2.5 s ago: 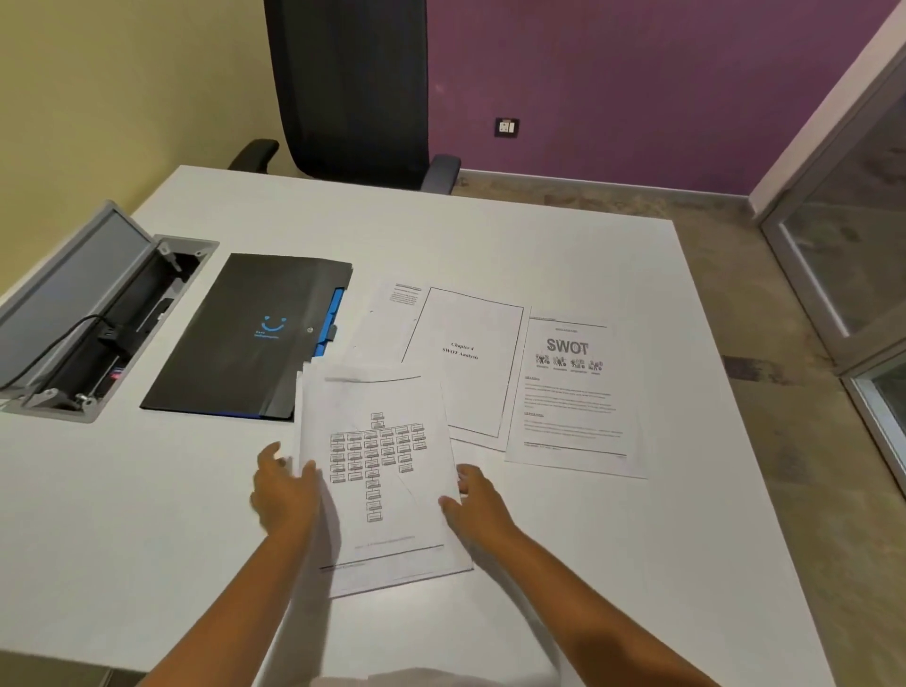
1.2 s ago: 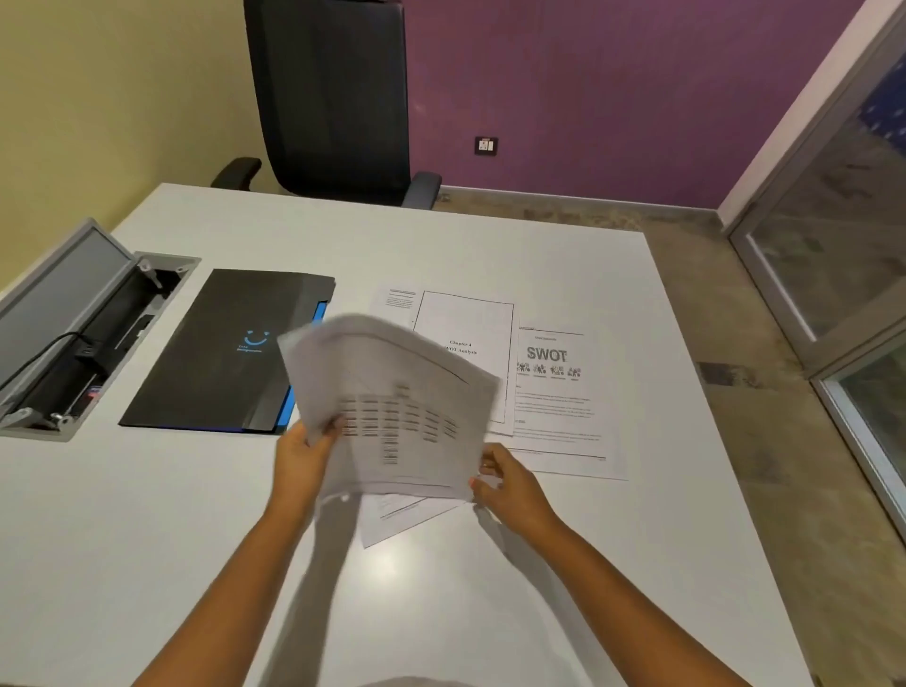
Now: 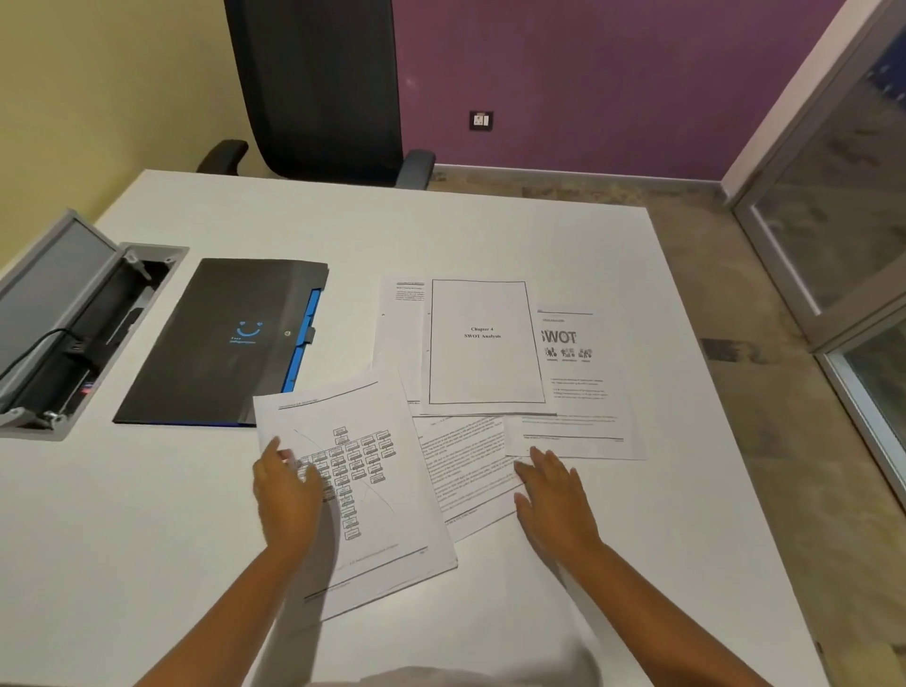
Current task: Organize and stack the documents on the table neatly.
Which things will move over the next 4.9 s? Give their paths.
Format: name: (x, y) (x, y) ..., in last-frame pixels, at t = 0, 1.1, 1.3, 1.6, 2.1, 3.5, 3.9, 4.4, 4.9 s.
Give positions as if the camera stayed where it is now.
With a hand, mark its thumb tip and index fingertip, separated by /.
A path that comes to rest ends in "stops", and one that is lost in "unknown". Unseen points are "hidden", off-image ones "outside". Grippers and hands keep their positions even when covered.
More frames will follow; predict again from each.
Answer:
bordered chapter title sheet: (484, 343) (499, 338) (493, 366) (462, 407) (464, 406) (473, 414) hidden hidden hidden
sheet with large SWOT heading: (566, 378) (566, 378) (566, 378) (566, 378) (564, 376) (474, 405) (471, 398) (468, 339) (483, 382)
sheet with table and text: (460, 460) (482, 488) stops
left hand: (311, 464)/(278, 441) (387, 448)/(402, 441) (412, 442)/(429, 456) (379, 437)/(402, 455) (400, 472)/(403, 471) (410, 443)/(413, 471) (421, 456)/(428, 454) (414, 424)/(425, 403) (427, 385)/(423, 372)
right hand: (517, 488)/(516, 454) (555, 395)/(556, 407) (543, 442)/(541, 455) (523, 482)/(530, 489) (607, 438)/(613, 453) (546, 470)/(550, 463) (539, 458)/(561, 452) (543, 415)/(542, 397) (528, 394)/(537, 383)

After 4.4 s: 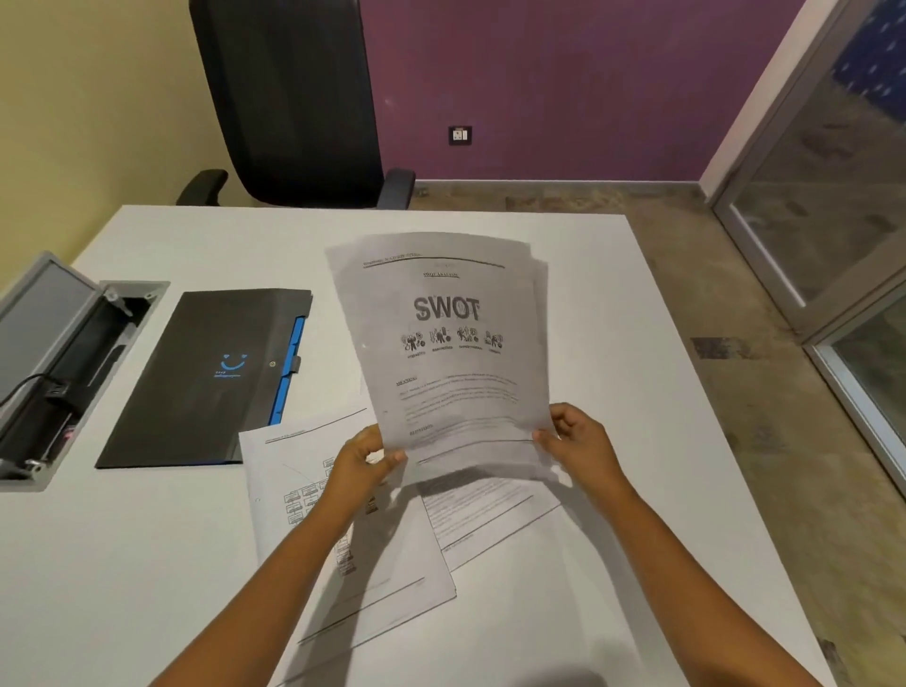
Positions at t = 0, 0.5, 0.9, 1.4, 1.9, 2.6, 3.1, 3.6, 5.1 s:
sheet with large SWOT heading: (453, 363) (469, 408) (438, 425) (324, 519) (368, 448) (386, 463) (385, 462) (392, 450) (368, 483)
mostly blank sheet with short paragraph: (411, 326) (411, 326) (411, 326) (411, 326) (411, 326) (411, 326) (411, 326) (411, 326) (493, 377)
sheet with table and text: (471, 503) (471, 503) (471, 503) (471, 503) (471, 503) (471, 503) (471, 503) (471, 503) (520, 493)
left hand: (403, 452)/(412, 430) (413, 413)/(407, 400) (382, 441)/(385, 430) (279, 570)/(239, 563) (329, 491)/(318, 473) (291, 414)/(296, 390) (257, 393)/(301, 415) (333, 450)/(331, 435) (299, 508)/(298, 513)
right hand: (534, 434)/(531, 417) (516, 415)/(524, 404) (507, 466)/(496, 448) (417, 512)/(426, 498) (448, 489)/(442, 465) (463, 423)/(457, 410) (480, 406)/(457, 420) (455, 463)/(451, 445) (561, 483)/(558, 477)

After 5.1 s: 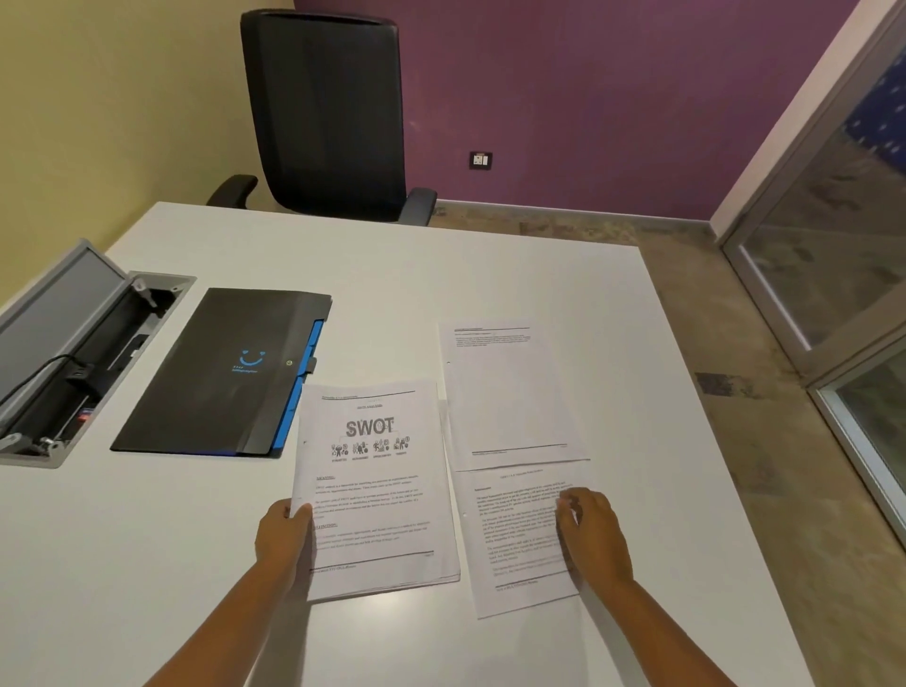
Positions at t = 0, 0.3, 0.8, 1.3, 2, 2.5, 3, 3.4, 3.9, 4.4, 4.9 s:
sheet with large SWOT heading: (375, 484) (374, 478) (361, 468) stops
mostly blank sheet with short paragraph: (507, 390) (507, 389) (504, 386) (495, 385) (493, 373) (488, 372) (479, 403) (458, 457) (455, 466) (439, 479) (392, 499)
sheet with table and text: (524, 507) (524, 504) (518, 499) (518, 499) (518, 499) (518, 499) (518, 499) (537, 490) (545, 476) (575, 365) (474, 444)
left hand: (305, 505)/(303, 511) (303, 499)/(304, 496) (312, 480)/(295, 469) (341, 422)/(350, 415) (353, 446)/(364, 438) (372, 450)/(382, 446) (400, 432)/(411, 456) (399, 509)/(414, 503) (393, 511)/(392, 513) (368, 518)/(367, 517) (373, 500)/(374, 501)
right hand: (563, 501)/(560, 495) (567, 477)/(561, 471) (586, 469)/(579, 451) (562, 457)/(570, 442) (565, 438)/(575, 430) (537, 424)/(532, 419) (536, 477)/(532, 466) (565, 509)/(565, 503) (606, 478)/(612, 479) (652, 402)/(652, 400) (550, 456)/(546, 452)

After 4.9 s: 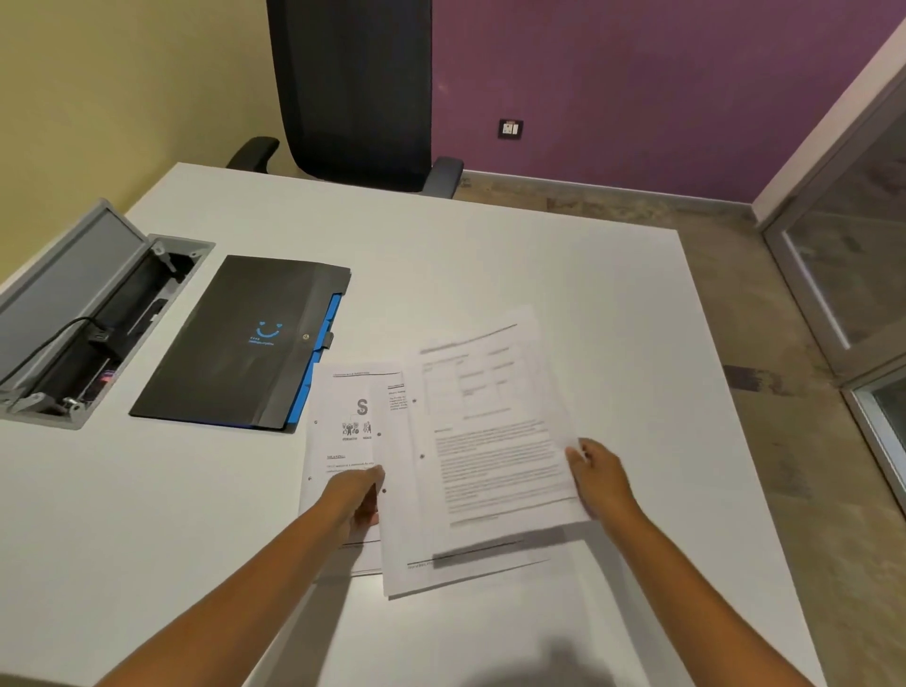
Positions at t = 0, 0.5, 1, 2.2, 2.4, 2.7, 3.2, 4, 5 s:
mostly blank sheet with short paragraph: (406, 489) (392, 473) hidden hidden hidden hidden hidden hidden hidden
sheet with table and text: (491, 432) (465, 465) (484, 416) (459, 408) (448, 403) (406, 452) (446, 456) (494, 429) (460, 445)
left hand: (386, 483)/(387, 484) (401, 486)/(403, 487) (417, 443)/(428, 433) (414, 438)/(404, 423) (393, 428)/(384, 423) (348, 465)/(323, 466) (374, 475)/(375, 461) (441, 400)/(426, 373) (415, 486)/(412, 473)
right hand: (571, 451)/(566, 446) (554, 501)/(560, 479) (550, 443)/(569, 415) (512, 462)/(512, 438) (506, 448)/(507, 430) (457, 475)/(470, 465) (488, 499)/(488, 496) (535, 419)/(548, 400) (503, 502)/(506, 486)

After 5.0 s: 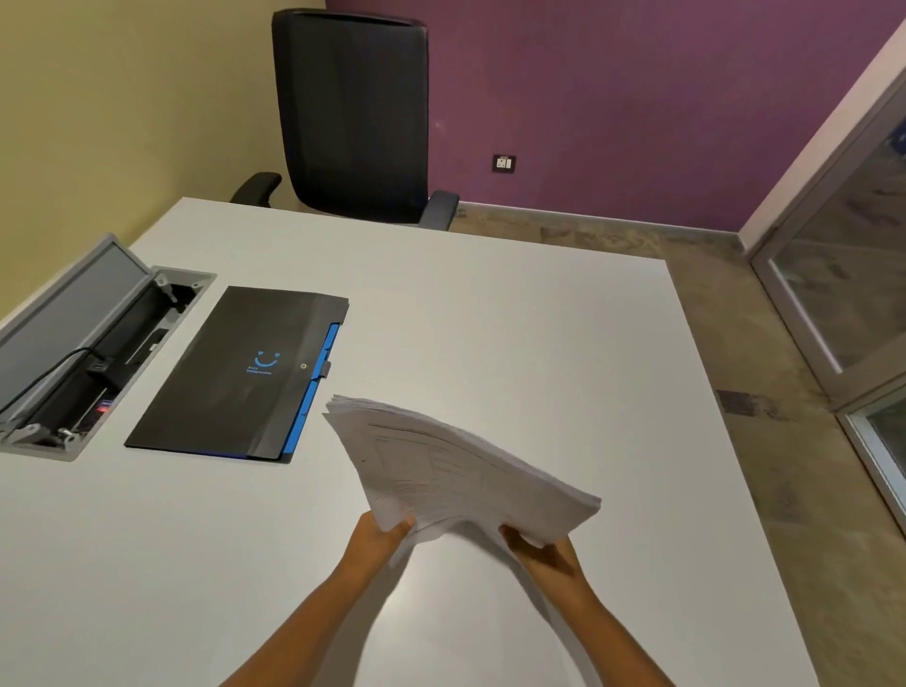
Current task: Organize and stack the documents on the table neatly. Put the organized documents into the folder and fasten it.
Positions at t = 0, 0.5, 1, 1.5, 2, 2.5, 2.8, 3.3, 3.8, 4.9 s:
sheet with table and text: (456, 475) (516, 465) (527, 461) (526, 463) (532, 470) (558, 390) (520, 419) (537, 428) (543, 423) (537, 487)
black and blue smiley folder: (246, 370) (246, 370) (246, 370) (248, 367) (251, 366) (364, 405) (392, 419) (392, 421) stops
left hand: (411, 517)/(408, 503) (385, 442)/(385, 421) (300, 430)/(277, 396) (293, 427)/(279, 395) (281, 395)/(263, 363) (388, 440)/(378, 381) (436, 452)/(421, 395) (441, 453)/(430, 403) (437, 456)/(432, 410) (413, 454)/(423, 422)
right hand: (499, 533)/(502, 516) (540, 516)/(540, 492) (550, 514)/(542, 490) (550, 512)/(545, 491) (556, 516)/(560, 497) (567, 450)/(585, 427) (537, 474)/(554, 439) (551, 491)/(566, 458) (558, 495)/(571, 466) (586, 548)/(581, 517)

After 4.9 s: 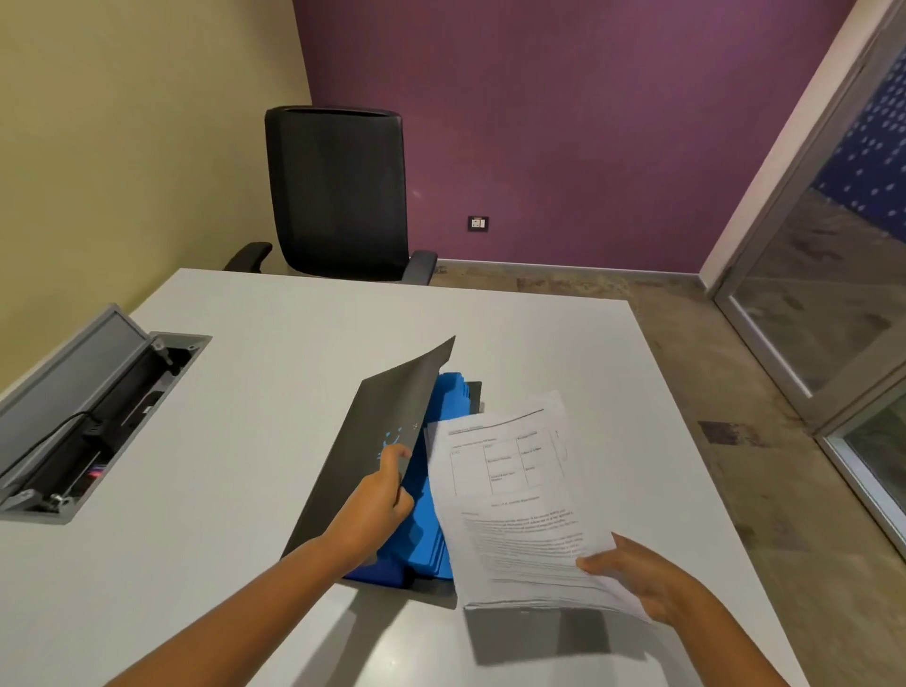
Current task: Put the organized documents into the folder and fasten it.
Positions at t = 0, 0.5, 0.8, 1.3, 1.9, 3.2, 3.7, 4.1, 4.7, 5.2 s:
sheet with table and text: (521, 513) (510, 479) (502, 477) hidden hidden hidden hidden hidden hidden hidden
black and blue smiley folder: (381, 465) (409, 477) (439, 491) (446, 511) (438, 527) (448, 532) (450, 527) (448, 530) (445, 525) (442, 524)
left hand: (403, 487)/(410, 456) (448, 527)/(451, 507) (484, 526)/(489, 516) (520, 555)/(516, 527) (445, 669)/(439, 563) (451, 674)/(452, 562) (459, 671)/(452, 559) (458, 674)/(456, 567) stops
right hand: (571, 567)/(564, 538) (549, 526)/(540, 491) (475, 515)/(468, 513) (485, 544)/(482, 556) (516, 555)/(524, 518) (521, 564)/(526, 523) (529, 536)/(533, 521) (548, 517)/(532, 527) (499, 516)/(505, 528) (495, 521)/(504, 525)

